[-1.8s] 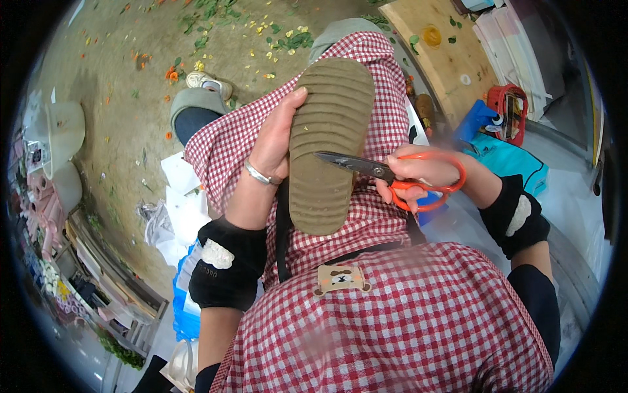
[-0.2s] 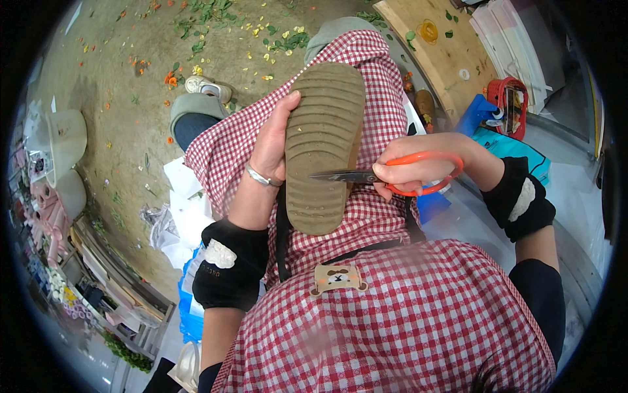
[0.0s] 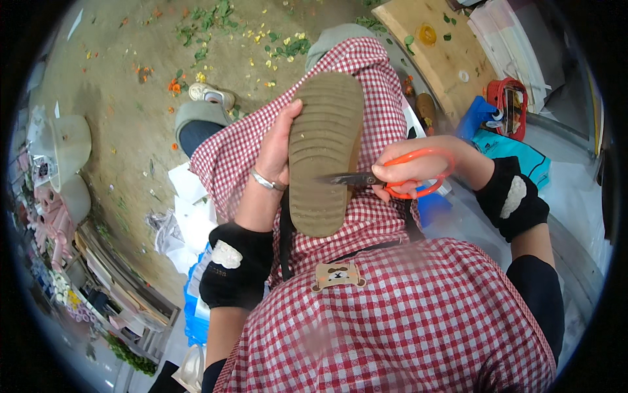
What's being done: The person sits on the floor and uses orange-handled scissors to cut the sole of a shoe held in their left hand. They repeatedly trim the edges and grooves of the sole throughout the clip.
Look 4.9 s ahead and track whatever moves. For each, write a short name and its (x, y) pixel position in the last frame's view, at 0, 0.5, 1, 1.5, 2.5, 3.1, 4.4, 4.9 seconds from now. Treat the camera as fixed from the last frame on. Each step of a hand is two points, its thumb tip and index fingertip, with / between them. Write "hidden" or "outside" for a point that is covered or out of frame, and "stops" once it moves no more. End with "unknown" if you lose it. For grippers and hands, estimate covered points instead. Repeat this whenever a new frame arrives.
orange-handled scissors: (387, 179) (385, 183) (389, 188) (387, 188) (386, 190) (391, 188) (402, 187) (400, 183)
left hand: (296, 103)/(326, 106) (296, 104)/(329, 105) (292, 103)/(323, 103) (293, 102)/(323, 102) (283, 107)/(312, 106) (283, 103)/(313, 100) (295, 103)/(320, 98) (301, 102)/(328, 102)
right hand: (373, 174)/(394, 201) (374, 169)/(384, 208) (377, 176)/(387, 214) (374, 179)/(389, 214) (378, 189)/(394, 207) (377, 178)/(395, 216) (387, 177)/(408, 215) (382, 177)/(410, 208)

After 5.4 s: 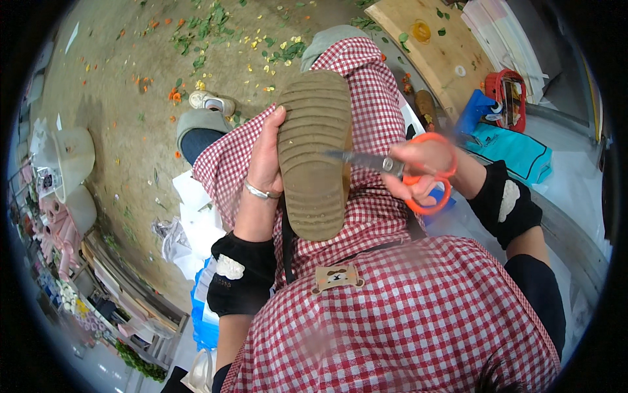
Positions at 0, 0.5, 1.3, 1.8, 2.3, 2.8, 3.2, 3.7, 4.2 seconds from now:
orange-handled scissors: (400, 168) (394, 188) (387, 174) (391, 182) (389, 173) (389, 178) (383, 187) (392, 194) (390, 199)
left hand: (279, 109)/(310, 105) (285, 107)/(313, 104) (288, 106)/(318, 103) (284, 104)/(317, 103) (294, 104)/(325, 104) (289, 104)/(323, 106) (289, 107)/(319, 104) (288, 108)/(313, 102) (289, 109)/(309, 100)
right hand: (387, 149)/(403, 204) (378, 177)/(399, 215) (373, 157)/(393, 199) (375, 176)/(401, 209) (368, 170)/(404, 198) (371, 166)/(399, 205) (369, 172)/(390, 213) (377, 178)/(397, 223) (375, 185)/(395, 228)

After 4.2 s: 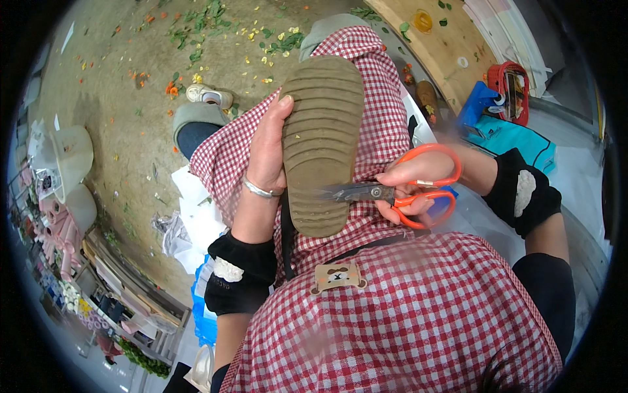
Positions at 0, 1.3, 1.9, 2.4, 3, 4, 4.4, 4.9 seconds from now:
brown slipper with ridged sole: (320, 145) (319, 145) (328, 144) (325, 146) (172, 53) (158, 79) (148, 120) (185, 143)
orange-handled scissors: (392, 193) (393, 184) (391, 154) (387, 166) (310, 75) (276, 32) (292, 92) (300, 176)
left hand: (287, 100)/(309, 90) (285, 99)/(312, 92) (296, 92)/(326, 91) (287, 94)/(322, 94) (158, 25)/(145, 25) (121, 72)/(128, 66) (99, 135)/(113, 106) (130, 151)/(150, 112)
right hand: (377, 179)/(398, 223) (380, 179)/(408, 210) (371, 158)/(414, 177) (368, 153)/(397, 193) (304, 60)/(299, 97) (270, 31)/(277, 38) (281, 96)/(286, 112) (297, 180)/(307, 197)

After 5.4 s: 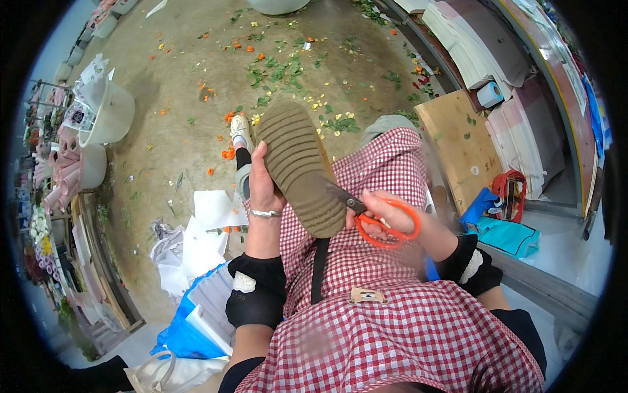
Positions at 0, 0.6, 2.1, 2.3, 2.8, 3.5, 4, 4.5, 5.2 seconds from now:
brown slipper with ridged sole: (299, 169) (308, 178) (328, 193) (328, 193) (329, 194) (324, 185) (324, 194) (354, 206) (373, 221)
orange-handled scissors: (365, 209) (384, 209) (409, 195) (407, 229) (404, 237) (388, 225) (404, 230) (417, 219) (422, 210)
left hand: (262, 142)/(285, 131) (268, 149)/(293, 140) (292, 154)/(324, 152) (296, 154)/(324, 153) (297, 160)/(316, 155) (282, 158)/(304, 150) (293, 156)/(318, 155) (346, 155)/(363, 168) (394, 175)/(401, 187)
right hand: (365, 192)/(355, 229) (387, 189)/(368, 224) (414, 175)/(398, 217) (407, 207)/(398, 250) (401, 219)/(396, 263) (393, 204)/(379, 246) (400, 212)/(399, 255) (402, 209)/(425, 243) (405, 207)/(437, 225)

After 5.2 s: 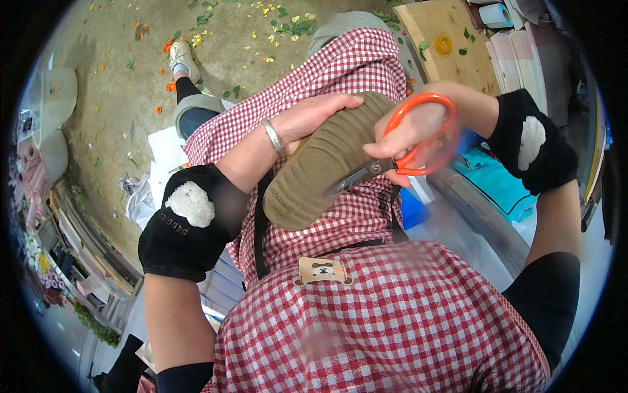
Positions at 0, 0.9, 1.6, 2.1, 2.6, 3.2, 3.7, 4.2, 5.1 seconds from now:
brown slipper with ridged sole: (326, 162) (238, 73) (253, 167) (245, 174) (245, 175) (245, 178) (244, 176) (246, 177) (242, 181)
orange-handled scissors: (392, 160) (343, 76) (330, 75) (344, 197) (345, 196) (342, 203) (343, 210) (346, 208) (327, 218)
left hand: (354, 97)/(367, 113) (182, 107)/(187, 77) (205, 101)/(249, 94) (188, 108)/(234, 96) (186, 113)/(234, 99) (182, 116)/(230, 99) (180, 116)/(230, 100) (182, 118)/(231, 100) (175, 125)/(219, 103)
right hand: (365, 156)/(414, 183) (325, 65)/(303, 71) (299, 82)/(292, 65) (351, 159)/(333, 218) (350, 152)/(333, 224) (350, 167)/(335, 225) (352, 176)/(333, 230) (353, 168)/(335, 232) (339, 181)/(315, 234)

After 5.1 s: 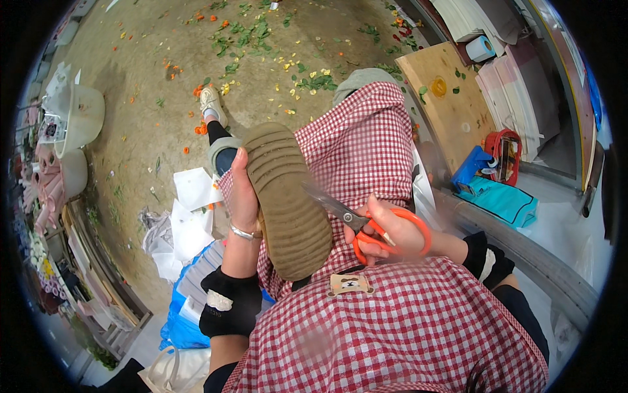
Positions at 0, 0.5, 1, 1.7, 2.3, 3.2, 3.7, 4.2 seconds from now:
orange-handled scissors: (362, 225) (361, 214) (377, 198) (370, 204) (377, 206) (385, 184) (379, 204) (378, 201)
left hand: (236, 148)/(271, 136) (236, 151)/(273, 142) (239, 145)/(278, 138) (246, 149)/(284, 141) (247, 148)/(286, 141) (252, 148)/(290, 143) (251, 143)/(290, 140) (255, 142)/(290, 139)
right hand: (371, 193)/(351, 242) (368, 184)/(356, 235) (367, 169)/(373, 221) (372, 173)/(364, 229) (375, 175)/(371, 231) (395, 151)/(375, 205) (381, 171)/(369, 228) (377, 170)/(373, 226)

